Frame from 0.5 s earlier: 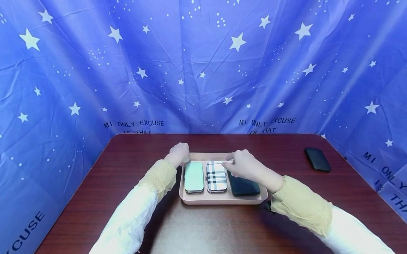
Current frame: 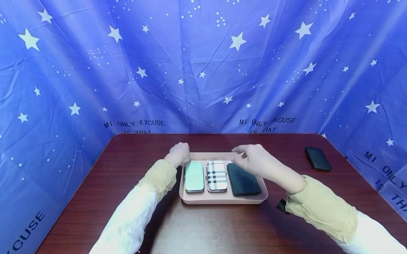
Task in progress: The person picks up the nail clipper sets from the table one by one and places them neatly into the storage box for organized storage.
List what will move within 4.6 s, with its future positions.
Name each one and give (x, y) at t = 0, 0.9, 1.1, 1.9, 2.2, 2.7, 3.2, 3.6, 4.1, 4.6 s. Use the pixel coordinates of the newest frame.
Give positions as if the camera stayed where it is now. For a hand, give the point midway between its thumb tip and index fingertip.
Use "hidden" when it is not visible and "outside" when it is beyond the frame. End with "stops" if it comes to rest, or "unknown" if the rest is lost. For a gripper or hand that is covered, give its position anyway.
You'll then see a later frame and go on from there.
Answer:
right hand: (238, 154) (254, 132) (260, 128) (288, 122) (295, 121) unknown

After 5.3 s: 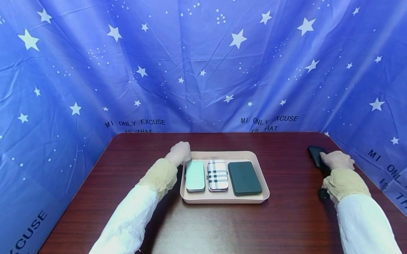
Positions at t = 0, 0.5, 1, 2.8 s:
right hand: (338, 155) (338, 156) (337, 156) (327, 151)

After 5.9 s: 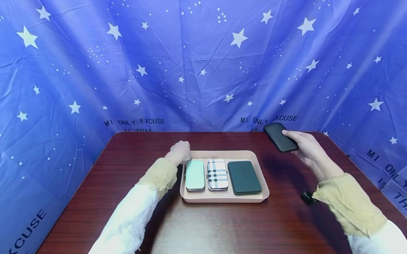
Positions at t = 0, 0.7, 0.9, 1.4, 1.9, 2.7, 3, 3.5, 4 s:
black nail clipper case: (280, 137) (272, 145) (268, 148) (261, 155) (253, 161) (245, 167) (244, 169) (243, 171) hidden
right hand: (289, 132) (279, 140) (276, 144) (268, 151) (260, 156) (253, 163) (252, 165) (251, 167) unknown

